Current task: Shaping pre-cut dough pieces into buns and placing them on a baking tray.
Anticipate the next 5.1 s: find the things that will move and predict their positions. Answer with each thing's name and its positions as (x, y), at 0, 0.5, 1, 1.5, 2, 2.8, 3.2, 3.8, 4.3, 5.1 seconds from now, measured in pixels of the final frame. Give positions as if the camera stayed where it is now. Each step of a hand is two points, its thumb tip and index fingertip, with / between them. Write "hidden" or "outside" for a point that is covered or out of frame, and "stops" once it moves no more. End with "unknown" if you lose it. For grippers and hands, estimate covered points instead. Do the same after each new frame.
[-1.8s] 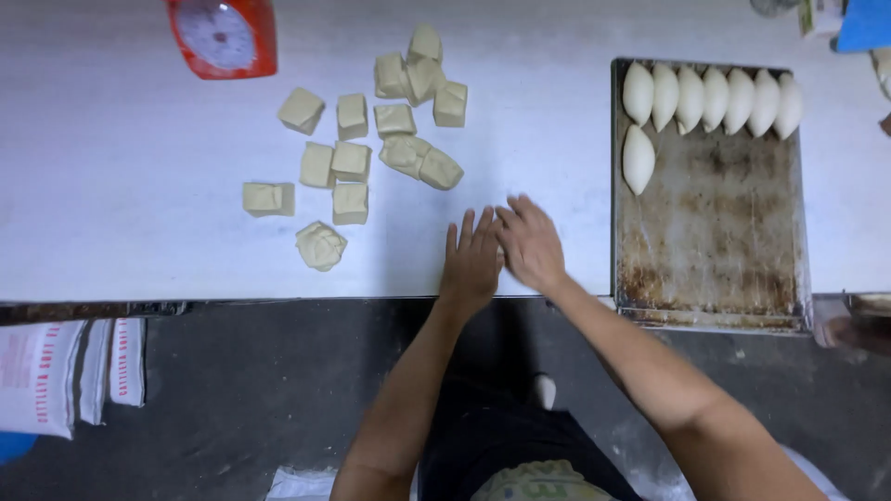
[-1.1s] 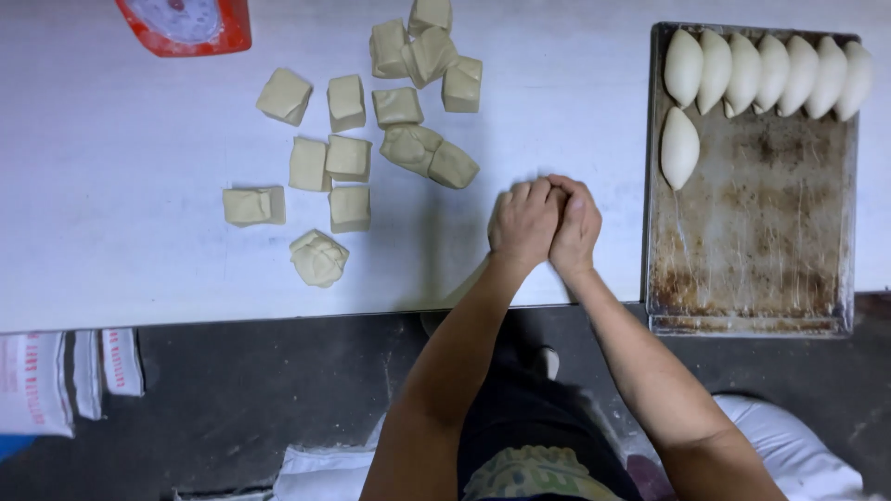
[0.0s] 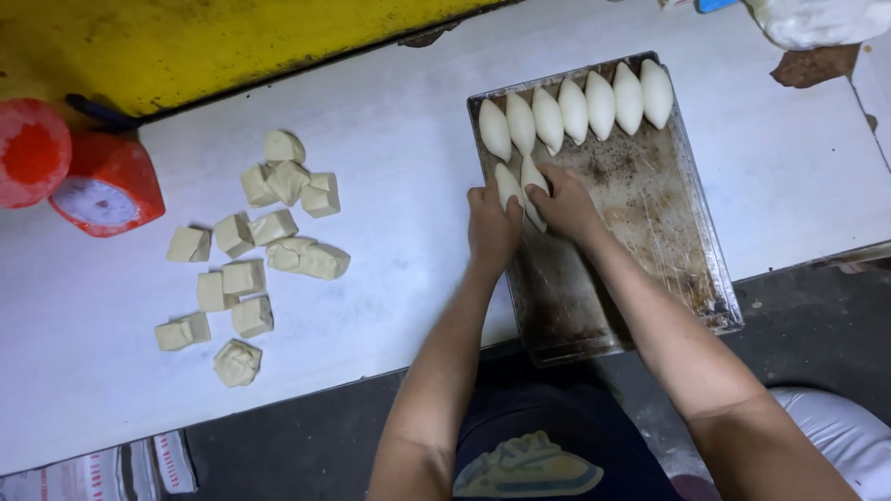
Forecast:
pale dough piece: (326, 262) (324, 261) (334, 320) (376, 323) (381, 340) (381, 305) (395, 294) (383, 309) (384, 305) hidden
left hand: (513, 200)/(494, 180) (348, 324)/(354, 310) (302, 323)/(313, 307) (325, 293)/(361, 307) (323, 326)/(357, 338) (383, 335)/(363, 306) (363, 292)/(368, 277) (364, 312)/(348, 288) (372, 306)/(363, 289) (380, 326)/(366, 297)
right hand: (525, 183)/(533, 168) (320, 259)/(327, 248) (315, 319)/(329, 301) (356, 346)/(362, 329) (377, 364)/(384, 346) (385, 319)/(380, 313) (385, 293)/(388, 273) (358, 272)/(380, 275) (361, 270)/(376, 276) (357, 269)/(382, 284)

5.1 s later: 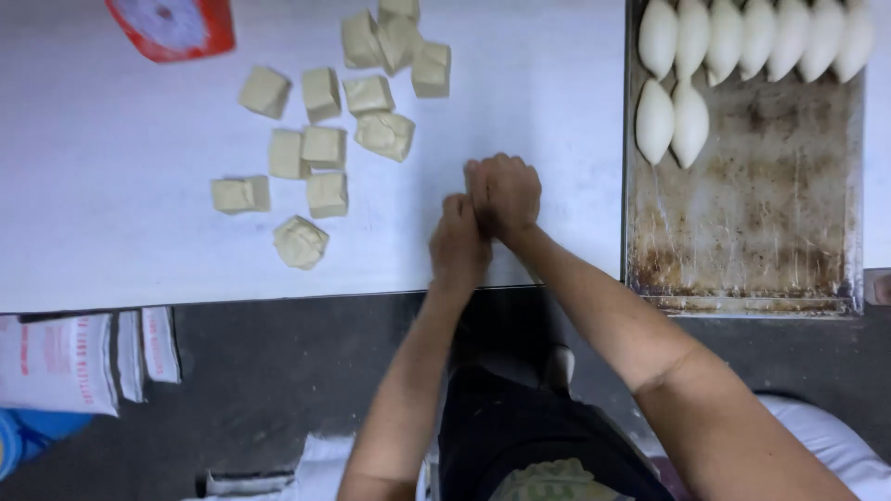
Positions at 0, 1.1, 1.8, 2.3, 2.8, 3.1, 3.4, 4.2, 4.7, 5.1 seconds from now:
pale dough piece: hidden hidden hidden (498, 228) hidden hidden hidden (493, 222) (758, 153) (723, 103)
left hand: (479, 232)/(473, 197) (503, 226)/(494, 179) (503, 217)/(495, 172) (502, 239)/(497, 199) (509, 234)/(503, 194) (515, 272)/(502, 229) (536, 230)/(536, 196) (452, 160)/(453, 146) (626, 173)/(636, 152) (694, 181)/(723, 120)
right hand: (474, 161)/(491, 186) (494, 165)/(503, 186) (493, 166)/(505, 178) (503, 185)/(509, 199) (500, 190)/(509, 188) (516, 246)/(508, 214) (523, 222)/(517, 183) (506, 247)/(485, 198) (722, 158)/(737, 134) (722, 101)/(725, 91)

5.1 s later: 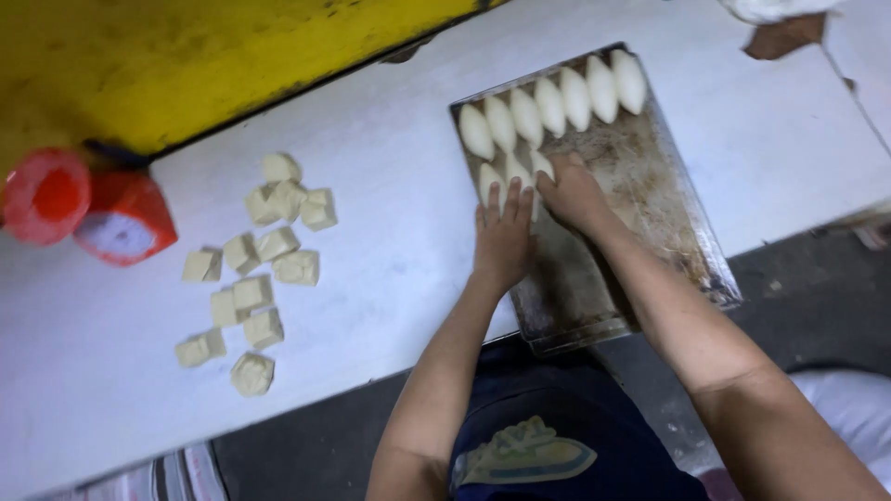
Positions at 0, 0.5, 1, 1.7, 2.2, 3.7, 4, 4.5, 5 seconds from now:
pale dough piece: (295, 267) (295, 267) (270, 298) (374, 320) (374, 327) (378, 290) (393, 291) (377, 300) (371, 301)
left hand: (533, 239)/(530, 190) (331, 327)/(335, 324) (275, 343)/(279, 330) (341, 301)/(374, 305) (340, 312)/(378, 318) (363, 288)/(366, 285) (376, 278)/(369, 276) (360, 282)/(366, 281) (368, 304)/(351, 280)
right hand: (537, 171)/(544, 159) (359, 301)/(359, 291) (285, 309)/(285, 295) (374, 325)/(384, 295) (379, 299)/(379, 318) (398, 333)/(387, 310) (386, 283)/(386, 265) (360, 264)/(369, 279) (345, 260)/(369, 265)

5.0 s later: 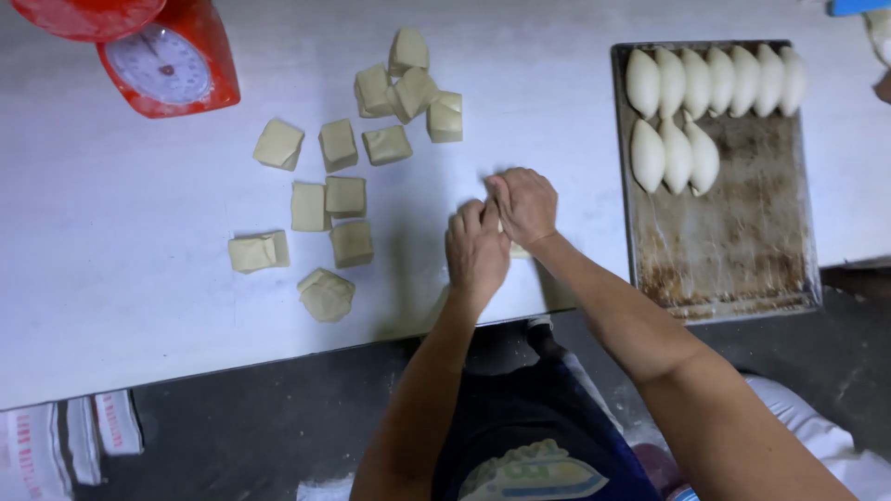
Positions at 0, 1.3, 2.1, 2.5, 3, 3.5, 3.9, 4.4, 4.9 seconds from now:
pale dough piece: (510, 237) hidden (538, 242) hidden hidden hidden (520, 251) (569, 283) (557, 271)
left hand: (504, 240)/(494, 209) (515, 241)/(501, 223) (533, 244)/(511, 216) (519, 236)/(507, 201) (511, 241)/(508, 204) (518, 249)/(514, 211) (520, 262)/(510, 232) (547, 269)/(529, 234) (543, 203)/(542, 202)
right hand: (488, 184)/(503, 197) (495, 184)/(507, 208) (515, 184)/(514, 219) (511, 187)/(515, 205) (510, 201)/(517, 209) (515, 204)/(522, 211) (523, 212)/(522, 222) (570, 237)/(542, 213) (582, 195)/(545, 181)

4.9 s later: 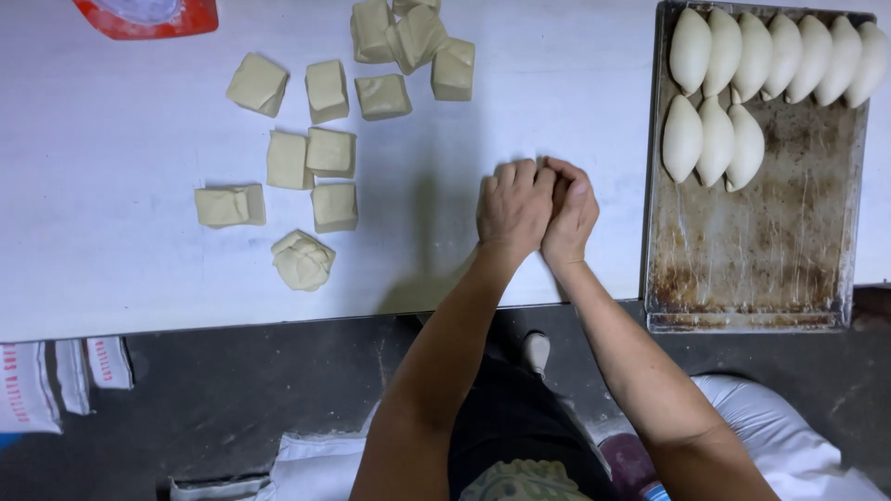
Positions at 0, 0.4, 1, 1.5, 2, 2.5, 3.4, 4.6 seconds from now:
pale dough piece: (534, 254) (530, 248) (518, 248) (829, 162) (769, 126) (759, 154) stops
roundish creased dough piece: (302, 260) (302, 260) (302, 260) (302, 260) (302, 260) (302, 260) (476, 278) (510, 301)
left hand: (544, 188)/(543, 187) (536, 222)/(535, 213) (440, 195)/(436, 175) (484, 206)/(468, 196) (469, 208)/(464, 193) (282, 285)/(266, 278) (441, 275)/(456, 251) (494, 267)/(522, 299)
right hand: (588, 185)/(548, 163) (553, 232)/(535, 199) (521, 280)/(500, 230) (813, 177)/(814, 147) (757, 141)/(759, 132) (370, 275)/(371, 269) (483, 294)/(487, 274) (538, 276)/(515, 306)

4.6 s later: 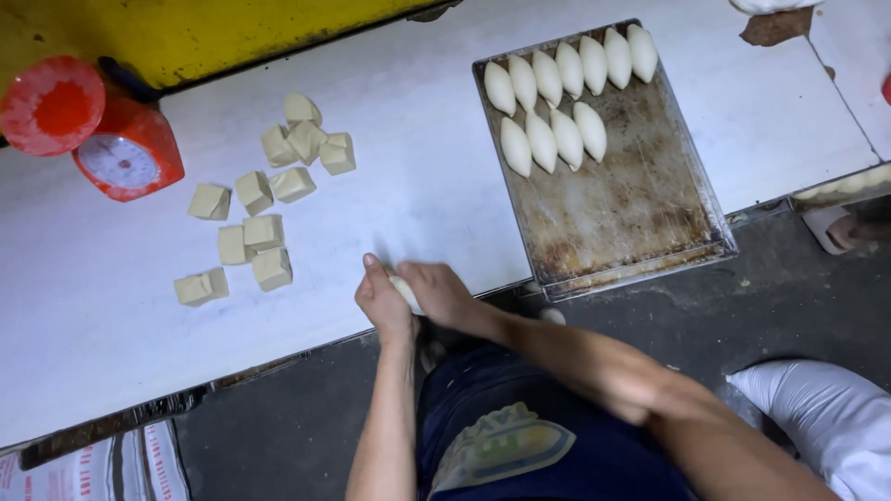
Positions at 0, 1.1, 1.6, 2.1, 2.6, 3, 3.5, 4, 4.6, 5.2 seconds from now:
roundish creased dough piece: (405, 291) (384, 261) (387, 258) (395, 250) (386, 260) stops
left hand: (369, 261)/(397, 279) (381, 286)/(371, 253) (359, 258)/(361, 250) (376, 232)/(370, 213) (372, 249)/(368, 235) (363, 255)/(361, 233) (366, 257)/(358, 230) (381, 258)/(375, 239) (382, 262)/(375, 236) (384, 262)/(376, 251)
right hand: (403, 259)/(404, 291) (390, 257)/(388, 254) (396, 254)/(388, 244) (385, 237)/(391, 219) (365, 201)/(378, 234) (357, 211)/(377, 222) (364, 210)/(378, 221) (366, 209)/(381, 229) (373, 216)/(385, 227) (376, 221)/(387, 232)

